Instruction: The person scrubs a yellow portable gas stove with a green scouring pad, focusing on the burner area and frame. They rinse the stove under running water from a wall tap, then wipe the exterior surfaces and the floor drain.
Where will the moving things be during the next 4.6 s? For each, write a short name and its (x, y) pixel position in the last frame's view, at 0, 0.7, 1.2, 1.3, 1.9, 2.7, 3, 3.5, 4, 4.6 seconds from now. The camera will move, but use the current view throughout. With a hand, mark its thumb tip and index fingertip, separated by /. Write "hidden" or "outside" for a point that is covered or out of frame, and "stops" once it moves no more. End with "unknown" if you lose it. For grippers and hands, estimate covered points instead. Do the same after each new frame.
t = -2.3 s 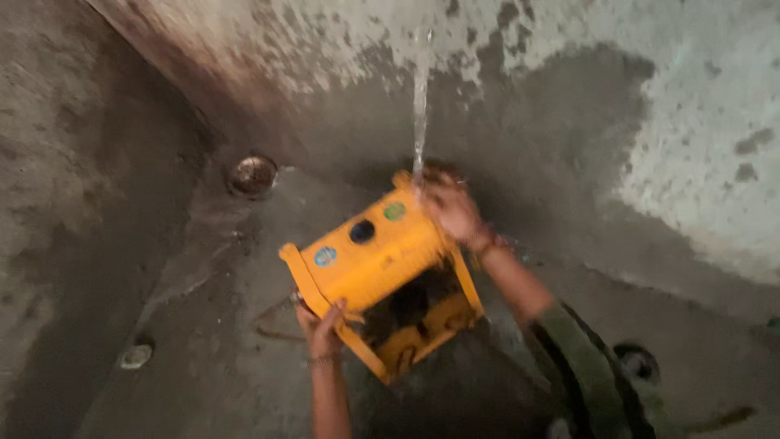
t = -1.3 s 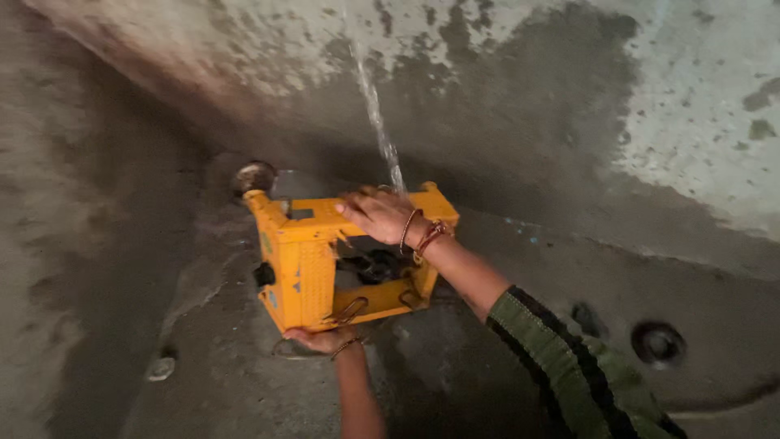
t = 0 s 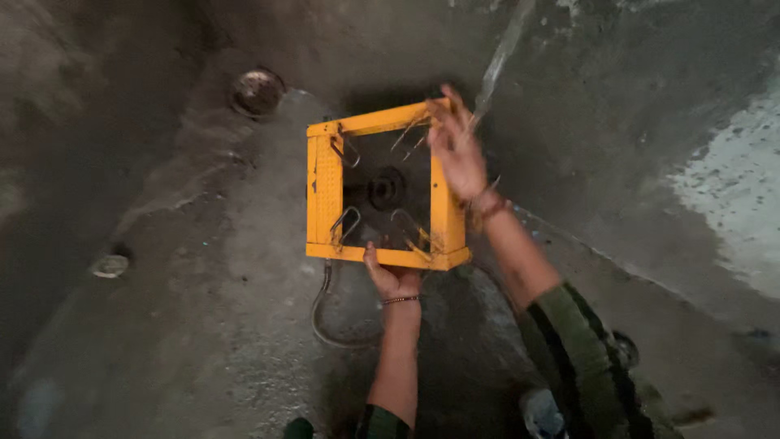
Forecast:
yellow portable gas stove: (385, 189) (383, 212) (379, 211) (388, 216) (387, 221) (418, 284) (418, 284) (418, 284) (418, 284) (418, 238)
green scouring pad: (552, 331) (552, 331) (552, 331) (552, 331) (552, 331) outside outside outside outside (453, 235)
crumpled pale blue plastic wrapper: hidden hidden hidden hidden outside outside outside (530, 404) (544, 403) (544, 403)
left hand: (367, 246)/(383, 239) (367, 262)/(381, 259) (359, 257)/(372, 263) (360, 257)/(375, 258) (368, 271)/(379, 269) outside outside outside/(563, 421) outside/(574, 432) (382, 248)/(348, 232)
right hand: (433, 139)/(437, 108) (422, 170)/(441, 153) (472, 280)/(481, 256) (473, 299)/(478, 281) (534, 377)/(546, 371) outside outside outside outside (445, 232)/(433, 230)

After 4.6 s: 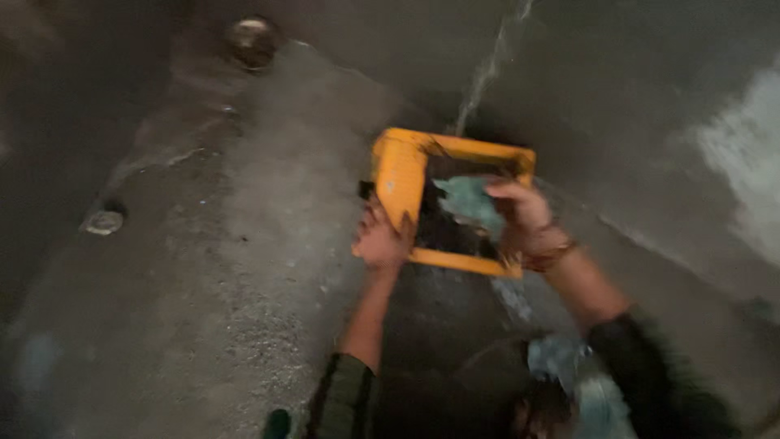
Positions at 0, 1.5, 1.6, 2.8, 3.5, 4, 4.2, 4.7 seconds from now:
yellow portable gas stove: (451, 202) (432, 201) (431, 201) (446, 212) (476, 205) (502, 185) (540, 173) (559, 165)
green scouring pad: (469, 204) (406, 150) (407, 142) hidden (468, 116) (598, 107) (633, 141) (523, 146)
left hand: (405, 213)/(370, 194) (407, 207)/(378, 196) (408, 208)/(378, 197) (422, 216)/(403, 201) (388, 223)/(402, 226) (432, 188)/(420, 185) (461, 147)/(455, 157) (463, 91)/(449, 128)
right hand: (487, 195)/(469, 194) (433, 173)/(430, 170) (433, 172)/(429, 165) (428, 153)/(425, 146) (475, 122)/(487, 106) (592, 114)/(602, 110) (604, 168)/(614, 154) (511, 151)/(520, 120)

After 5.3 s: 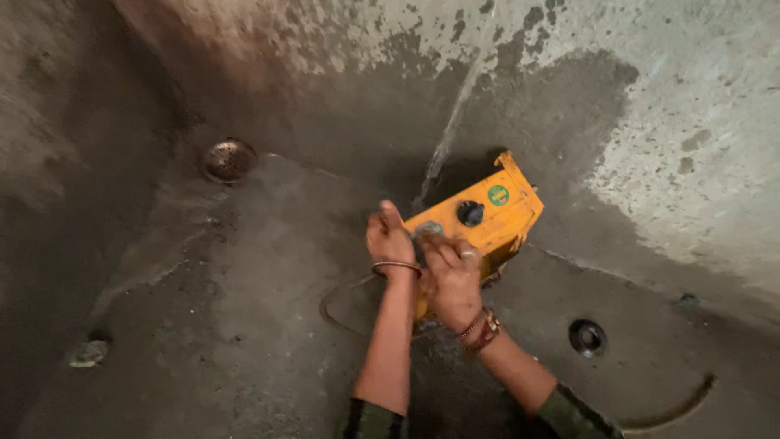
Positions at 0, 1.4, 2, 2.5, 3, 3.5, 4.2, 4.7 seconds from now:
yellow portable gas stove: (473, 234) (472, 243) (456, 239) (456, 234) (457, 240) (457, 209) (456, 218) (460, 222)
green scouring pad: (428, 234) (404, 225) (398, 227) (431, 206) (467, 182) (482, 174) (504, 163) (483, 137)
left hand: (386, 201)/(392, 227) (358, 168)/(412, 186) (398, 157)/(390, 177) (398, 160)/(390, 175) (382, 178)/(385, 187) (377, 193)/(376, 207) (379, 197)/(380, 208) (375, 206)/(374, 217)
right hand: (437, 244)/(428, 214) (420, 230)/(401, 210) (434, 241)/(429, 217) (445, 232)/(429, 211) (493, 194)/(475, 170) (474, 159)/(462, 145) (519, 159)/(496, 143) (515, 151)/(491, 133)

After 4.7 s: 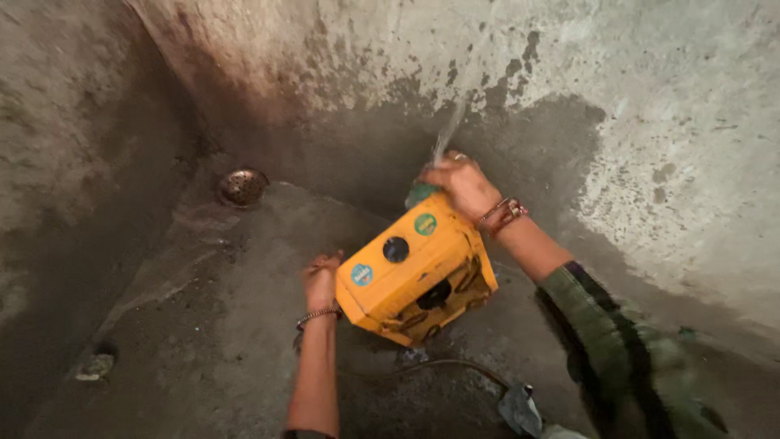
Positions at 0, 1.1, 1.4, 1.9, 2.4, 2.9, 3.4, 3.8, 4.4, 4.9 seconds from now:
yellow portable gas stove: (417, 267) (414, 273) (409, 266) (414, 269) (410, 254) (403, 257) (417, 259) stops
green scouring pad: (420, 193) (412, 206) (410, 201) (471, 216) (450, 215) (430, 215) (415, 245) (415, 219) (418, 221) (420, 242)
left hand: (334, 253)/(333, 264) (416, 236)/(403, 227) (413, 230)/(398, 230) (391, 229)/(377, 232) (379, 228)/(378, 232) (388, 223)/(387, 231) (393, 223)/(387, 231) (396, 224)/(391, 227) (392, 213)/(393, 233) (391, 203)/(395, 235)
right hand: (451, 205)/(426, 189) (427, 203)/(416, 181) (426, 199)/(409, 179) (481, 221)/(472, 199) (430, 252)/(413, 231) (441, 237)/(430, 226) (451, 229)/(438, 213) (437, 227)/(418, 206) (433, 237)/(416, 218) (434, 246)/(424, 216)

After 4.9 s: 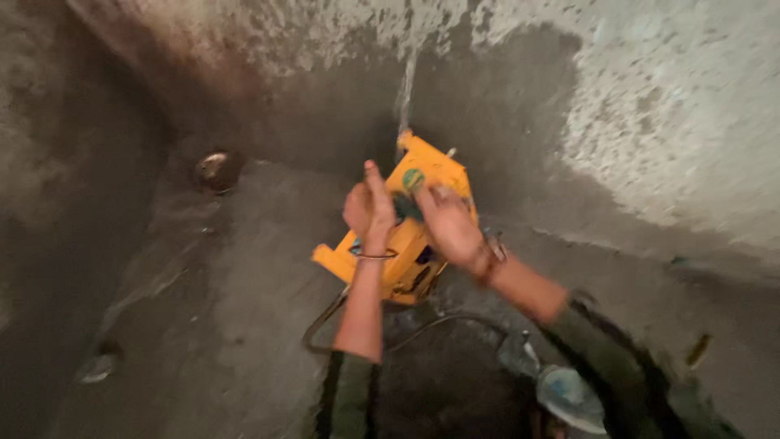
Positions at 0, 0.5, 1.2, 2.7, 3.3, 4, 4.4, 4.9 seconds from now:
yellow portable gas stove: (405, 228) (410, 241) (474, 206) (444, 260) (434, 282) (444, 279) (437, 274) (420, 266)
green scouring pad: (407, 206) (407, 204) (421, 184) (460, 236) (421, 237) (418, 220) (444, 236) (423, 211)
left hand: (373, 169)/(382, 201) (380, 171)/(387, 191) (348, 196)/(350, 217) (302, 223)/(292, 225) (310, 282)/(309, 283) (323, 277)/(319, 299) (316, 287)/(318, 300) (302, 282)/(308, 298)
right hand: (422, 209)/(408, 178) (429, 210)/(413, 189) (438, 222)/(417, 199) (461, 251)/(453, 240) (416, 238)/(432, 219) (427, 202)/(428, 205) (435, 226)/(434, 220) (432, 228)/(437, 218)

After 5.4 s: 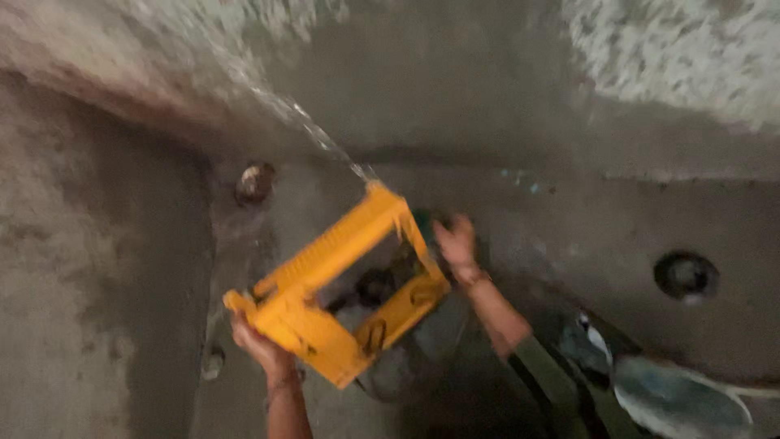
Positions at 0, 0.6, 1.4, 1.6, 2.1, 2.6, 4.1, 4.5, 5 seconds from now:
yellow portable gas stove: (344, 287) (353, 284) (354, 267) (353, 261) (325, 286) (325, 286) (325, 286) (325, 286) (338, 240)
green scouring pad: (428, 224) (381, 242) (442, 200) (473, 175) (381, 111) (346, 100) (608, 418) (608, 418) hidden
left hand: (235, 312)/(256, 303) (254, 311)/(262, 293) (242, 248)/(290, 238) (258, 225)/(308, 216) (336, 148)/(356, 151) (329, 114)/(351, 100) (278, 137)/(293, 141) (325, 194)/(321, 194) (357, 241)/(360, 238)
right hand: (429, 213)/(429, 202) (386, 244)/(384, 231) (426, 212)/(435, 210) (442, 204)/(453, 189) (361, 136)/(367, 124) (331, 103)/(339, 83) (608, 369)/(600, 346) (544, 71)/(539, 65) (497, 159)/(498, 161)

